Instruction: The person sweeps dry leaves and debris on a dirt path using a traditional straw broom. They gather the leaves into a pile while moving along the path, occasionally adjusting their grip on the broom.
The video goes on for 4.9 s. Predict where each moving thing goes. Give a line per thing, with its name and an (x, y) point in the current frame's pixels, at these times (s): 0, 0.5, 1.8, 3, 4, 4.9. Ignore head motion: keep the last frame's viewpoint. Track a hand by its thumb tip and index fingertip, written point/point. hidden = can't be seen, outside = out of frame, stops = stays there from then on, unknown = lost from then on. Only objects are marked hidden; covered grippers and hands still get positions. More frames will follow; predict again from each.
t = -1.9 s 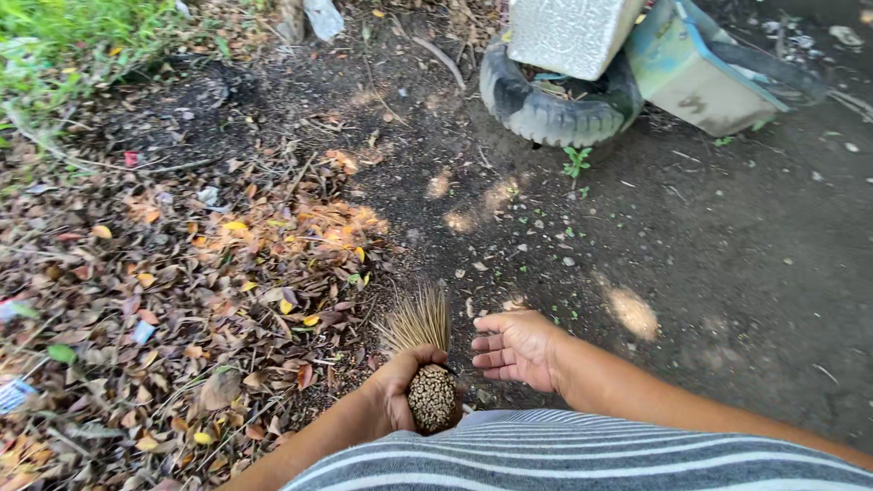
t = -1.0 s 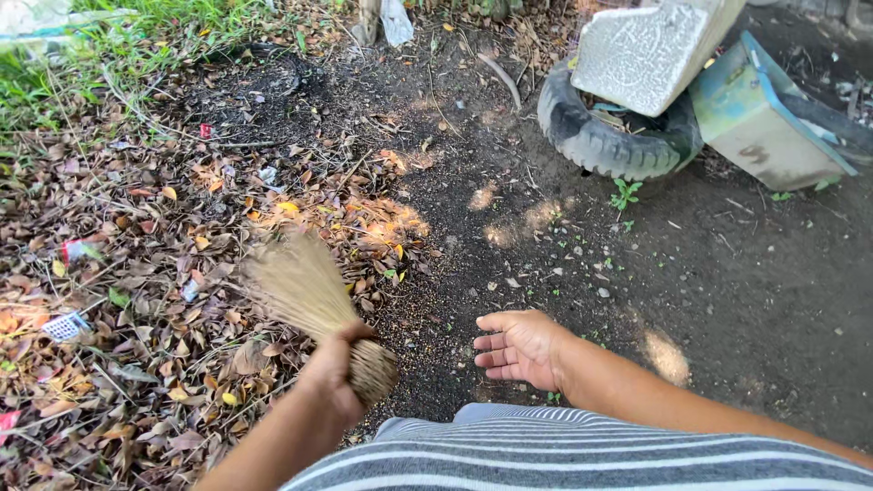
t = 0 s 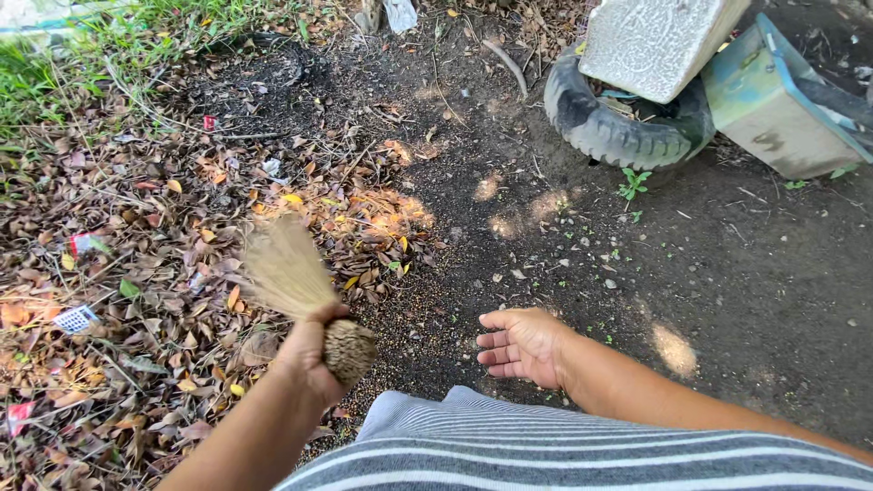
straw broom: (308, 295) (401, 351) (295, 300) (381, 259) (433, 244) (427, 241)
left hand: (345, 308)/(347, 317) (395, 333)/(404, 351) (344, 305)/(352, 312) (430, 278)/(433, 290) (453, 255)/(455, 267) (434, 248)/(434, 261)
right hand: (483, 320)/(487, 324) (499, 317)/(499, 324) (522, 302)/(522, 308) (518, 278)/(518, 287) (504, 255)/(503, 264) (486, 238)/(490, 245)

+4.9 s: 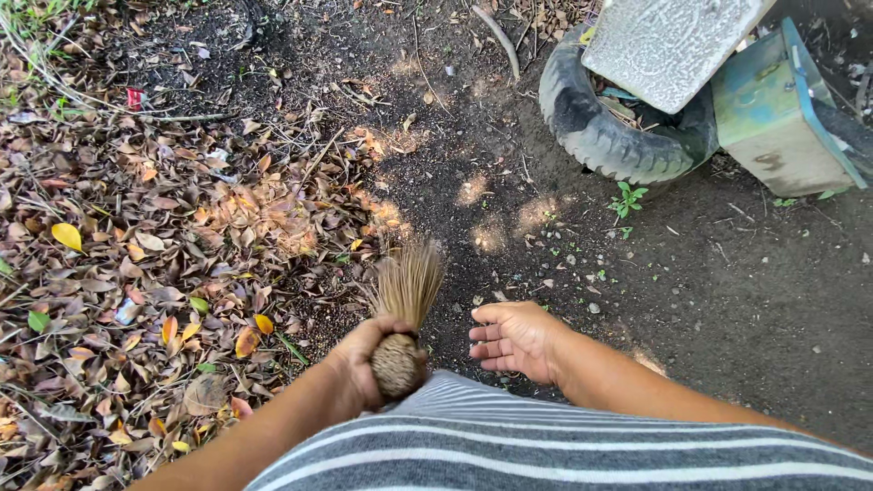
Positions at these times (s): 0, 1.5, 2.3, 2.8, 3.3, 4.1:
straw broom: (404, 311) (404, 244) (373, 224) (311, 233) (460, 238) (396, 170)
left hand: (411, 323)/(412, 334) (442, 269)/(446, 280) (417, 250)/(421, 260) (355, 241)/(357, 251) (460, 236)/(467, 248) (431, 184)/(438, 194)
right hand: (475, 314)/(480, 316) (508, 250)/(507, 261) (519, 240)/(516, 249) (527, 232)/(524, 240) (508, 221)/(506, 230) (489, 189)/(487, 199)

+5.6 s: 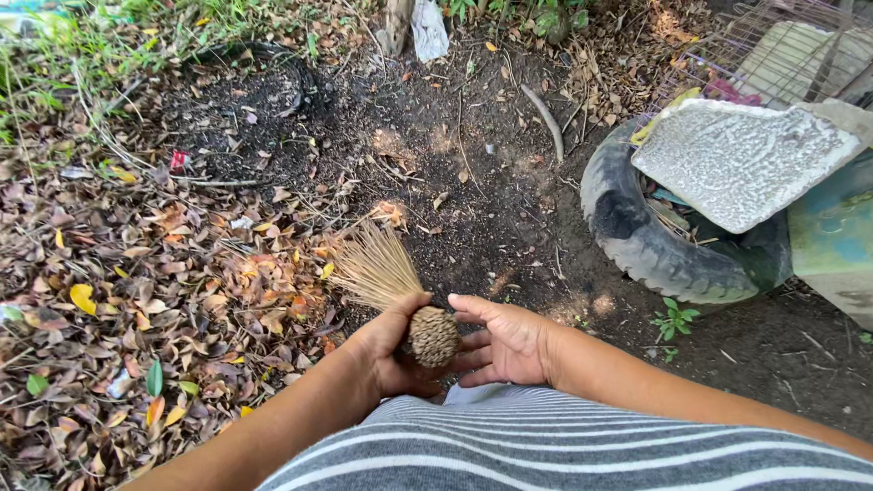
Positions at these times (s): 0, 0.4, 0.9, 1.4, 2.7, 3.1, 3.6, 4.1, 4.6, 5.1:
straw broom: (396, 289) (421, 290) (417, 283) (476, 256) (499, 238) (461, 243) (470, 203) (445, 199) (485, 161) (430, 137)
left hand: (428, 293)/(464, 325) (437, 276)/(479, 320) (440, 277)/(469, 330) (364, 211)/(374, 247) (338, 238)/(361, 256) (351, 226)/(366, 244) (378, 196)/(392, 215) (357, 189)/(372, 209) (387, 145)/(401, 163) (360, 104)/(374, 126)
right hand: (455, 298)/(451, 322) (444, 282)/(431, 307) (441, 295)/(432, 306) (496, 264)/(490, 272) (501, 242)/(499, 251) (462, 239)/(459, 254) (500, 216)/(494, 226) (463, 201)/(461, 213) (501, 176)/(501, 184) (458, 141)/(456, 154)

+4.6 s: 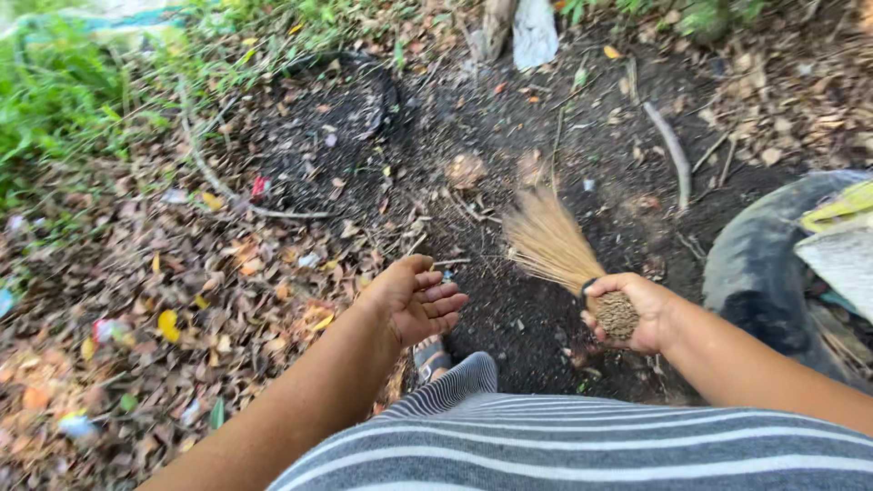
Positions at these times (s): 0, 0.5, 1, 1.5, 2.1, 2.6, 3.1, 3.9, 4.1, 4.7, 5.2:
straw broom: (570, 262) (498, 221) (625, 179) (532, 166) (634, 135) (467, 147) (491, 162) (495, 221) (409, 209) (505, 205) (376, 209)
left hand: (429, 258)/(448, 273) (401, 193)/(420, 212) (441, 154)/(458, 174) (442, 142)/(460, 159) (422, 152)/(436, 170) (401, 157)/(419, 172) (361, 201)/(383, 216) (326, 253)/(351, 262) (313, 267)/(343, 276) (358, 238)/(386, 248) (410, 226)/(457, 265)
right hand: (591, 291)/(589, 298) (535, 236)/(530, 247) (641, 198)/(642, 205) (587, 182)/(576, 196) (619, 146)/(624, 153) (531, 162)/(527, 173) (496, 162)/(499, 173) (494, 210)/(496, 222) (439, 204)/(438, 222) (499, 211)/(505, 219) (443, 232)/(435, 243)

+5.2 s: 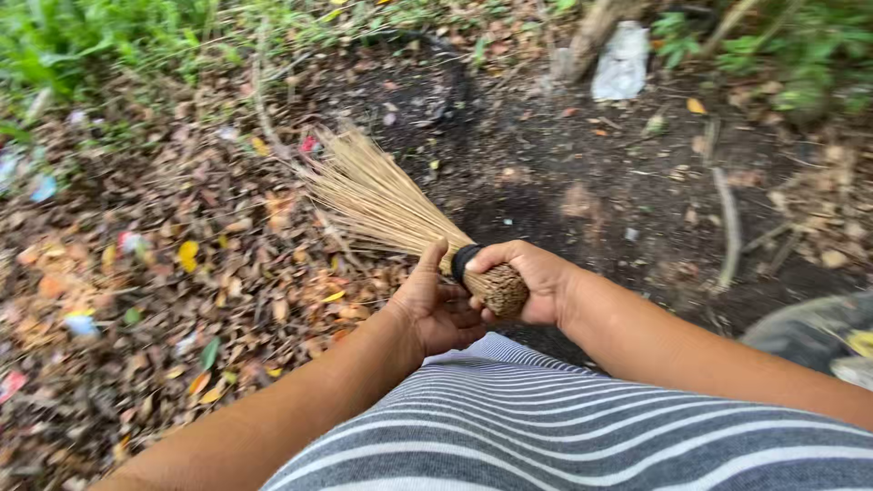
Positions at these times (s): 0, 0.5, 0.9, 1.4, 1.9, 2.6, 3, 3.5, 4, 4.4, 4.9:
straw broom: (409, 222) (535, 317) (338, 299) (432, 308) (346, 252) (295, 353) (405, 364) (206, 350) (407, 369) (252, 304) (447, 405)
left hand: (438, 244)/(477, 294) (538, 304)/(557, 328) (326, 292)/(333, 299) (462, 341)/(468, 354) (416, 296)/(418, 305) (318, 378)/(323, 385) (427, 383)/(434, 396) (250, 382)/(260, 387) (411, 377)/(418, 387) (320, 338)/(331, 343) (439, 396)/(449, 408)
right hand: (476, 265)/(463, 272) (597, 300)/(597, 311) (550, 348)/(554, 338) (525, 367)/(530, 347) (610, 393)/(608, 376) (525, 386)/(526, 365) (507, 392)/(510, 370) (473, 393)/(479, 369) (485, 397)/(493, 370) (505, 419)/(513, 390) (532, 449)/(534, 418)

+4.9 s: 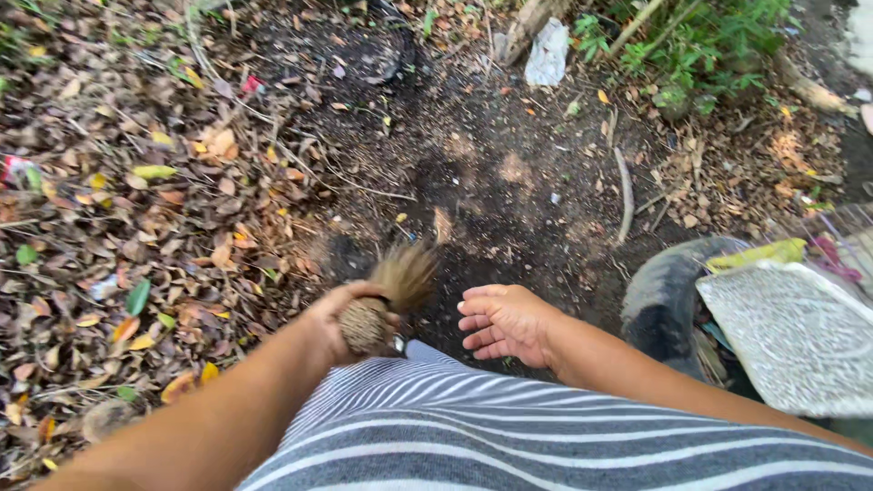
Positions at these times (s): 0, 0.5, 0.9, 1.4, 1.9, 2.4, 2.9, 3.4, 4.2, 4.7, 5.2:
straw broom: (387, 297) (332, 266) (336, 378) (205, 368) (131, 463) (233, 434) (85, 385) outside outside outside outside
left hand: (380, 288)/(388, 302) (383, 289)/(385, 300) (315, 360)/(330, 370) (283, 413)/(287, 419) (83, 467)/(109, 474) (257, 460)/(272, 460) (198, 442)/(208, 444) outside outside outside outside
right hand: (464, 308)/(463, 298) (487, 348)/(483, 334) (483, 359)/(479, 348) (419, 415)/(420, 392) (380, 442)/(386, 417) (390, 452)/(395, 420) (376, 461)/(382, 425) outside/(263, 474) outside outside outside

